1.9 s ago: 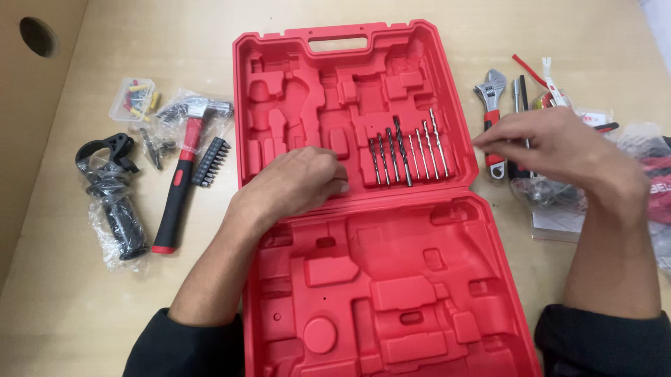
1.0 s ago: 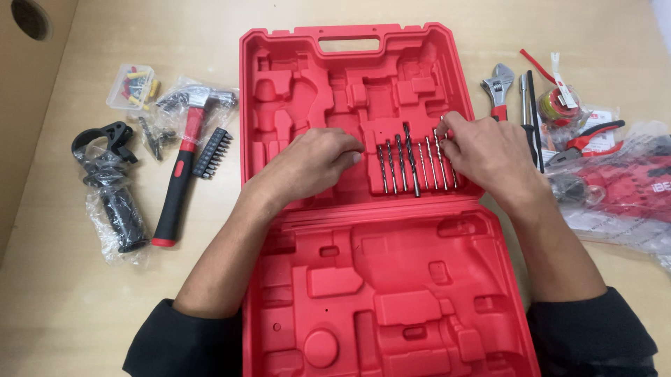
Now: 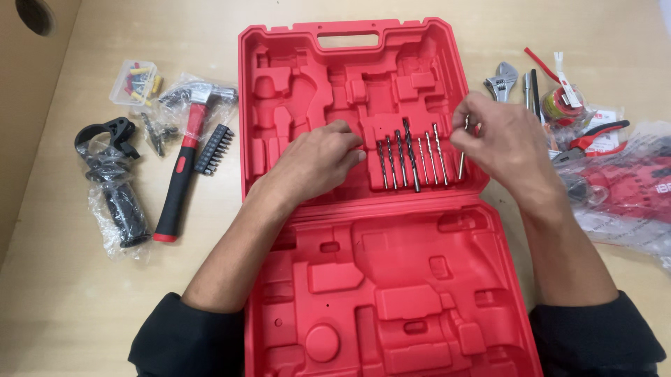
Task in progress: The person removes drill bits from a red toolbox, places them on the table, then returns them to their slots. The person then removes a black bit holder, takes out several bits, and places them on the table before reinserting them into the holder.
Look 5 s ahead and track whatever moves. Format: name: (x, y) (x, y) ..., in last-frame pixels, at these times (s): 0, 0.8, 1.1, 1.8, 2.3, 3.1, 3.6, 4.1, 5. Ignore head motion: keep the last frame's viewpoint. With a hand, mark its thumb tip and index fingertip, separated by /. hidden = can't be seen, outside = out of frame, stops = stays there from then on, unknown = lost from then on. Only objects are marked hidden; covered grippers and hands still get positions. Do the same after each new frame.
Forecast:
large silver drill bit: (463, 148) (389, 109) (380, 112) (379, 115) (379, 115) (401, 117) (406, 146) (621, 62) (587, 111)
medium silver drill bit: (440, 154) (440, 154) (440, 154) (443, 161) (447, 160) (431, 139) (410, 163) (613, 73) (586, 119)
left hand: (361, 155)/(358, 147) (374, 140)/(369, 151) (365, 142)/(357, 154) (361, 141)/(354, 155) (361, 141)/(354, 155) (371, 142)/(378, 157) (394, 174)/(388, 189) (386, 153)/(383, 156) (380, 149)/(375, 155)
right hand: (458, 131)/(461, 118) (443, 112)/(445, 94) (439, 135)/(445, 126) (435, 145)/(443, 135) (439, 143)/(447, 134) (440, 115)/(433, 100) (424, 132)/(414, 122) (636, 43)/(641, 32) (587, 88)/(600, 77)

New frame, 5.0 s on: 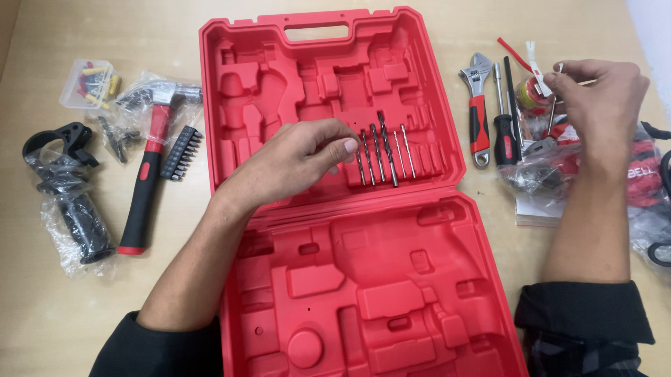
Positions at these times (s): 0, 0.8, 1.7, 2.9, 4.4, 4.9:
small silver drill bit: (408, 152) (408, 152) (406, 155) (406, 137) (354, 129) (353, 130)
thinnest silver drill bit: (401, 155) (401, 155) (401, 155) (401, 155) (403, 155) (407, 142)
left hand: (356, 143)/(352, 149) (350, 140)/(349, 146) (351, 144)/(347, 150) (351, 148)/(346, 147) (343, 138)/(333, 146) (343, 139)/(333, 148)
right hand: (554, 78)/(566, 67) (527, 73)/(530, 64) (408, 136)/(410, 121) (405, 115)/(403, 101) (400, 137)/(414, 141) (409, 112)/(421, 118)

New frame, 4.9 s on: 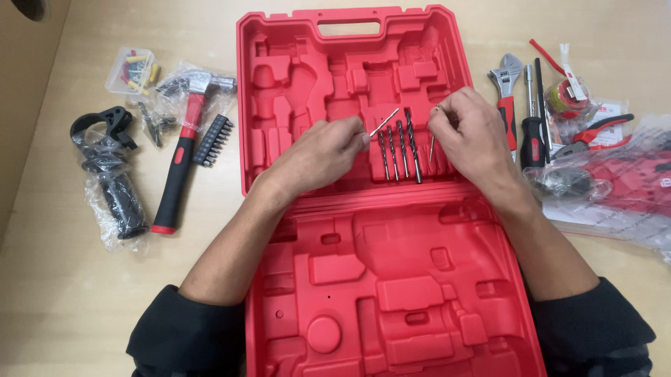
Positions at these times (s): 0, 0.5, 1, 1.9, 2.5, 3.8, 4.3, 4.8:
small silver drill bit: (383, 124) (401, 116) (407, 131) (591, 92) hidden hidden hidden hidden
thinnest silver drill bit: (432, 140) (415, 142) (408, 147) (589, 103) hidden hidden hidden hidden
left hand: (367, 135)/(356, 143) (376, 137)/(372, 149) (397, 157)/(385, 164) (382, 140)/(370, 154) (382, 141)/(370, 153) (366, 130)/(355, 140) (369, 130)/(358, 138) (368, 134)/(353, 145)
right hand: (435, 110)/(446, 116) (428, 116)/(417, 113) (426, 120)/(420, 110) (599, 68)/(606, 59) (572, 99)/(580, 94) (411, 134)/(416, 124) (411, 136)/(424, 135) (411, 139)/(429, 141)

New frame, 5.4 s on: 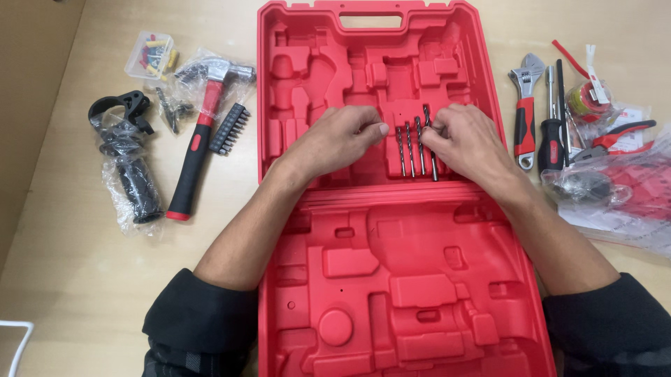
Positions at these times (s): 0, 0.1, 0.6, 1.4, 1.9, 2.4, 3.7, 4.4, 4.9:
large black drill bit: (431, 143) (431, 143) (431, 142) (425, 107) (384, 87) (388, 92) (592, 61) (565, 116) hidden
medium black drill bit: (420, 147) (420, 147) (420, 147) (420, 147) (419, 147) (422, 128) (583, 74) (564, 123) hidden
left hand: (386, 127)/(375, 135) (386, 127)/(375, 136) (389, 129)/(378, 137) (390, 111)/(375, 137) (383, 107)/(376, 132) (381, 115)/(375, 134) (381, 108)/(385, 118) (382, 111)/(384, 123) (383, 111)/(381, 126)
right hand: (426, 135)/(440, 135) (426, 135)/(440, 135) (427, 135)/(442, 134) (422, 90)/(433, 112) (409, 126)/(432, 132) (418, 109)/(420, 126) (593, 46)/(586, 41) (569, 103)/(578, 92) (574, 102)/(583, 92)

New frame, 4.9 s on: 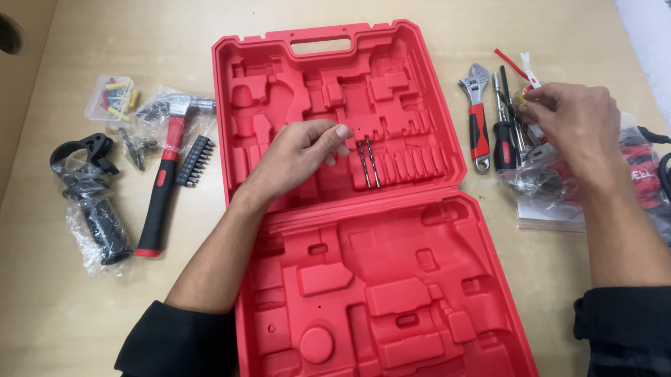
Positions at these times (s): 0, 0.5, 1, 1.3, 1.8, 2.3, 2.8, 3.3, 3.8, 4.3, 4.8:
small black drill bit: (373, 162) (373, 162) (375, 166) (376, 164) (390, 156) (366, 140) (354, 123) (354, 123) (360, 131) (391, 121) (587, 77)
thinnest black drill bit: (364, 164) (364, 164) (364, 164) (364, 164) (364, 164) (364, 164) (368, 166) (368, 166) (381, 131) (398, 119) (590, 73)
left hand: (345, 128)/(347, 142) (342, 125)/(341, 140) (342, 131)/(341, 139) (344, 129)/(342, 137) (345, 131)/(340, 145) (356, 146)/(351, 152) (347, 138)/(344, 150) (347, 138)/(342, 150) (350, 148)/(341, 157) (352, 150)/(355, 148) (341, 145)/(348, 149)
right hand: (525, 106)/(531, 96) (383, 153)/(390, 151) (372, 150)/(386, 153) (372, 150)/(382, 150) (389, 135)/(392, 139) (383, 129)/(375, 132) (368, 145)/(378, 146) (370, 149)/(376, 148) (395, 113)/(387, 119) (411, 99)/(401, 101) (613, 55)/(600, 56)

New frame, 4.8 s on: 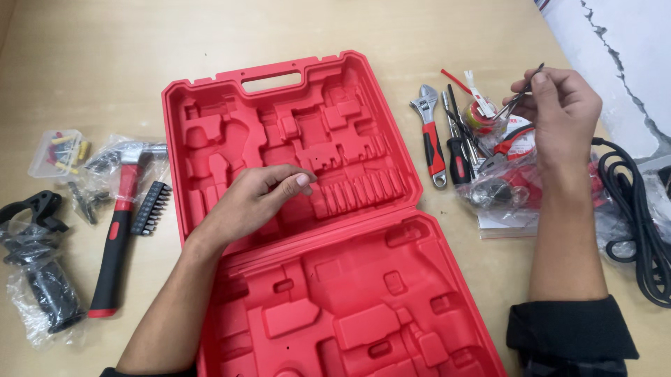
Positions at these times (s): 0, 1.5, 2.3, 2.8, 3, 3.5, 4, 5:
red plastic toolbox: (311, 240) (311, 240) (311, 240) (303, 236) (297, 211) (306, 204) (329, 235) (350, 254)
left hand: (301, 178)/(311, 179) (300, 177)/(308, 175) (231, 167)/(205, 157) (221, 176)/(213, 156) (225, 173)/(204, 151) (233, 220)/(206, 194) (235, 238)/(220, 236) (156, 200)/(162, 194)
right hand: (540, 75)/(529, 76) (495, 119)/(505, 109) (381, 213)/(369, 180) (373, 232)/(360, 199) (365, 200)/(365, 162) (378, 193)/(373, 157) (402, 214)/(398, 200) (380, 267)/(355, 240)

